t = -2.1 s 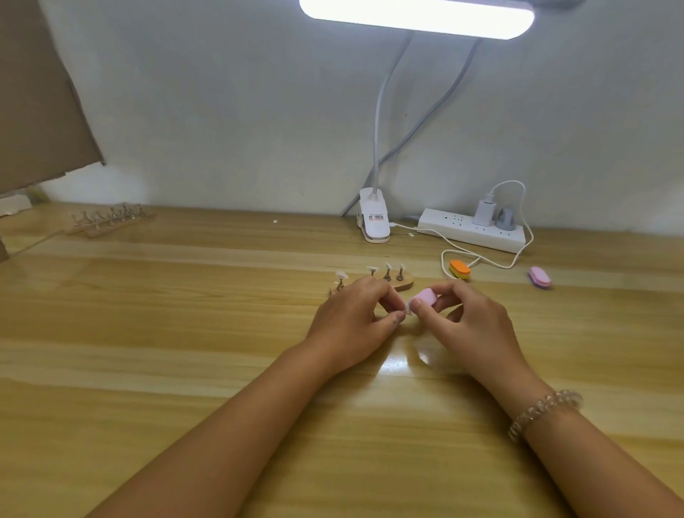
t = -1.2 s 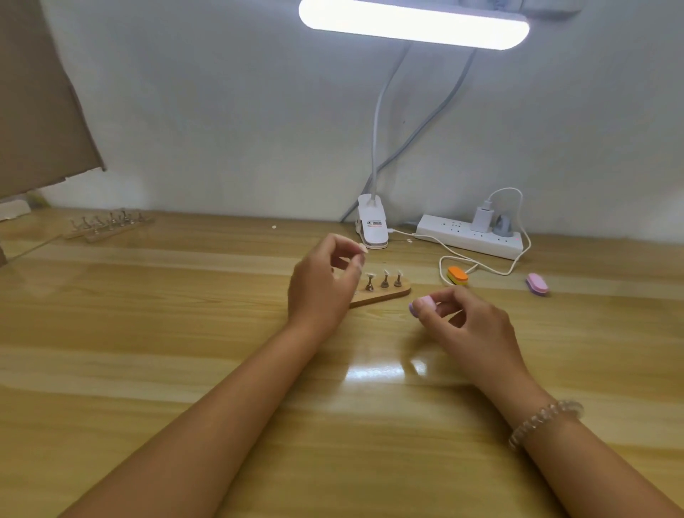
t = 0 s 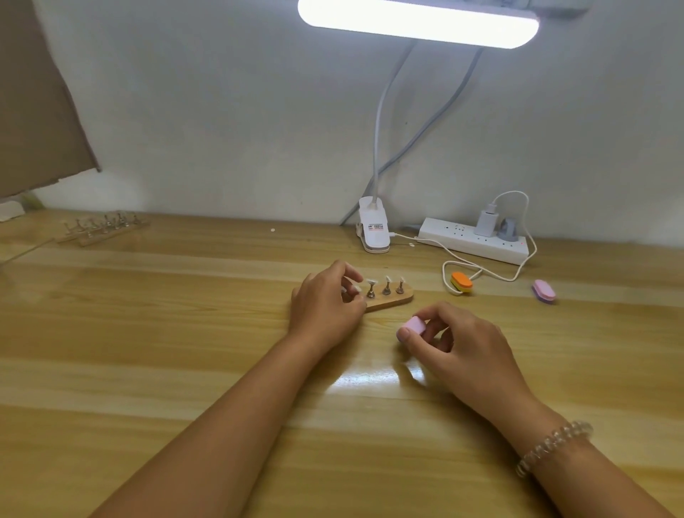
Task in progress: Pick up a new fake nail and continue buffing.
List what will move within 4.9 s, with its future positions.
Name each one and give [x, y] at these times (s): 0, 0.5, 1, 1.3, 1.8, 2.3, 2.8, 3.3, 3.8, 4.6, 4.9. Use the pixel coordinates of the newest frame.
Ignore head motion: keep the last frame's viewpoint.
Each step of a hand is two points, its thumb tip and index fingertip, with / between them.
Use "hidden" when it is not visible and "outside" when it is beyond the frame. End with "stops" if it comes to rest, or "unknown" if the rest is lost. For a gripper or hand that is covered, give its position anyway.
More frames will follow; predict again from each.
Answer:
pink nail buffer block: [413, 327] [412, 328] [424, 311] [422, 318] [430, 312] [423, 315] [424, 316] [435, 309] [423, 310] [425, 314] [429, 311]
translucent fake nail: [372, 281] [376, 285] [411, 314] [410, 317] [416, 316] [411, 317] [413, 314] [422, 317] [412, 312] [411, 317] [416, 315]
left hand: [362, 292]/[361, 280] [371, 287]/[372, 282] [409, 311]/[419, 310] [412, 317]/[417, 325] [413, 316]/[421, 321] [411, 314]/[419, 322] [414, 314]/[420, 322] [418, 320]/[424, 328] [405, 313]/[418, 318] [412, 321]/[419, 319] [413, 315]/[425, 315]
right hand: [399, 327]/[413, 325] [395, 326]/[414, 330] [415, 321]/[428, 304] [418, 320]/[422, 315] [423, 318]/[431, 307] [417, 320]/[426, 315] [418, 322]/[427, 316] [427, 313]/[433, 307] [420, 314]/[427, 305] [415, 320]/[428, 313] [421, 317]/[429, 314]

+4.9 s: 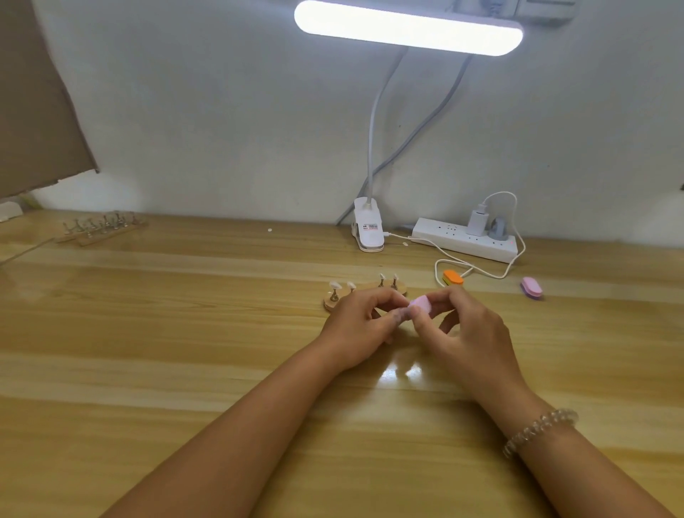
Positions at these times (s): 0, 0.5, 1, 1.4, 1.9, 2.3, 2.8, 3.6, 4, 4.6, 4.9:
right hand: [413, 311]/[420, 308] [414, 304]/[419, 299] [405, 311]/[417, 309] [416, 304]/[426, 309] [404, 313]/[413, 304] [417, 303]/[421, 302] [400, 318]/[413, 307] [406, 312]/[415, 304] [406, 313]/[417, 306] [404, 312]/[420, 311] [410, 310]/[419, 306]

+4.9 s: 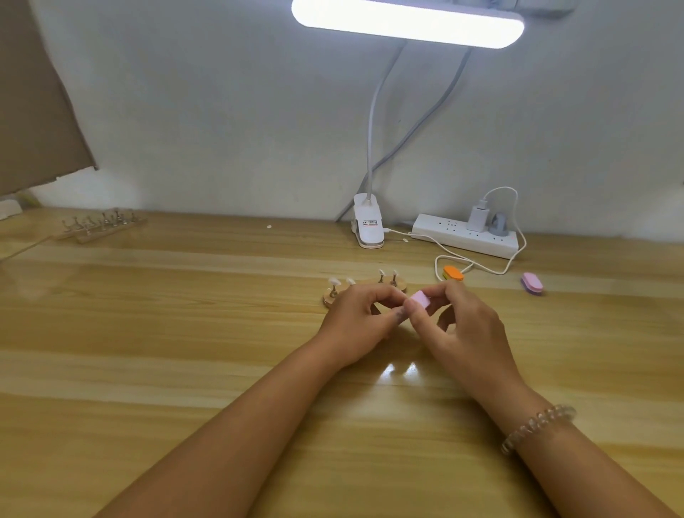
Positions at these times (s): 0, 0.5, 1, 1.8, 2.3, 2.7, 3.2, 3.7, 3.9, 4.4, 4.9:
translucent fake nail: hidden [412, 298] [403, 302] [407, 304] [410, 305] [410, 304] [410, 303] [398, 302] [404, 302] [408, 301] [399, 303]
right hand: [409, 306]/[418, 302] [417, 298]/[426, 295] [410, 301]/[413, 298] [404, 311]/[409, 301] [416, 301]/[415, 298] [403, 310]/[406, 295] [416, 298]/[417, 293] [404, 306]/[406, 295] [407, 305]/[412, 295] [413, 298]/[414, 294] [405, 310]/[407, 294]

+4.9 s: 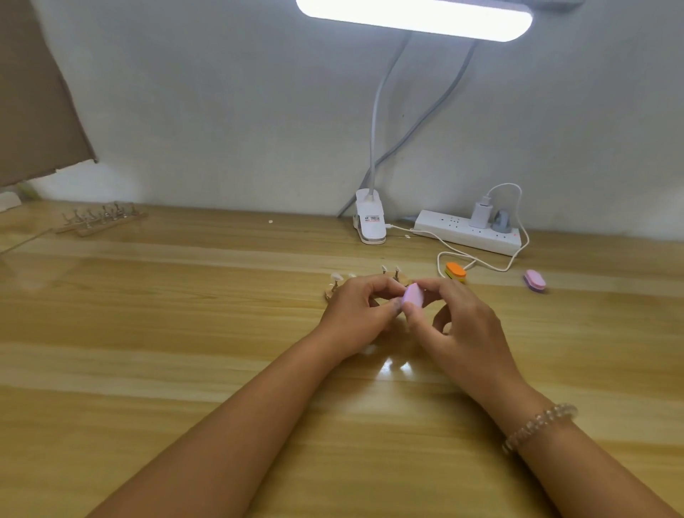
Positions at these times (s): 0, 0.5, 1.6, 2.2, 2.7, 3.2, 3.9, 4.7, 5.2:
pink nail buffer block: [413, 296] [424, 290] [419, 294] [425, 292] [419, 293] [421, 294] [409, 297] [417, 295] [427, 294]
translucent fake nail: [402, 299] [413, 293] [410, 293] [412, 293] [409, 297] [409, 299] hidden hidden [413, 307]
left hand: [401, 301]/[412, 297] [404, 295]/[413, 299] [403, 293]/[409, 300] [404, 296]/[410, 302] [407, 299]/[410, 299] [410, 301]/[413, 302] [400, 287]/[407, 296] [407, 305]/[405, 302] [413, 310]/[409, 306]
right hand: [408, 306]/[410, 290] [421, 291]/[417, 290] [416, 297]/[417, 295] [417, 298]/[421, 292] [413, 295]/[417, 294] [414, 299]/[416, 296] [402, 305]/[409, 293] [409, 304]/[416, 292] [413, 297]/[427, 295]

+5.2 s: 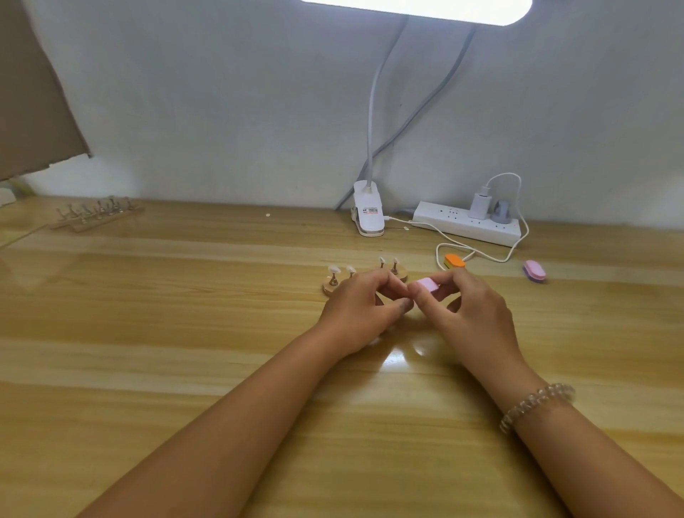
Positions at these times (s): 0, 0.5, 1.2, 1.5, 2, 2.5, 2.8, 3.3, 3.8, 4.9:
pink nail buffer block: [425, 285] [418, 285] [420, 280] [421, 280] [409, 289] [428, 286] [416, 294] [414, 297] [412, 297] [429, 283]
translucent fake nail: [411, 298] [403, 287] [408, 283] [409, 283] [402, 280] [396, 257] [375, 243] [367, 266] hidden [367, 266]
translucent fake nail: [383, 261] [383, 261] [383, 261] [383, 261] [383, 261] [383, 261] [383, 261] [383, 261] [382, 261] [414, 292]
left hand: [411, 301]/[407, 297] [398, 288]/[405, 290] [404, 285]/[410, 297] [407, 287]/[412, 301] [399, 281]/[406, 296] [388, 262]/[393, 264] [369, 248]/[376, 243] [375, 267]/[365, 259] [389, 261]/[376, 260] [406, 293]/[419, 298]
right hand: [411, 288]/[425, 286] [405, 291]/[420, 284] [416, 282]/[416, 281] [415, 285]/[416, 281] [402, 299]/[410, 285] [419, 289]/[427, 285] [405, 295]/[416, 291] [402, 296]/[415, 293] [399, 295]/[413, 293] [418, 290]/[426, 279]

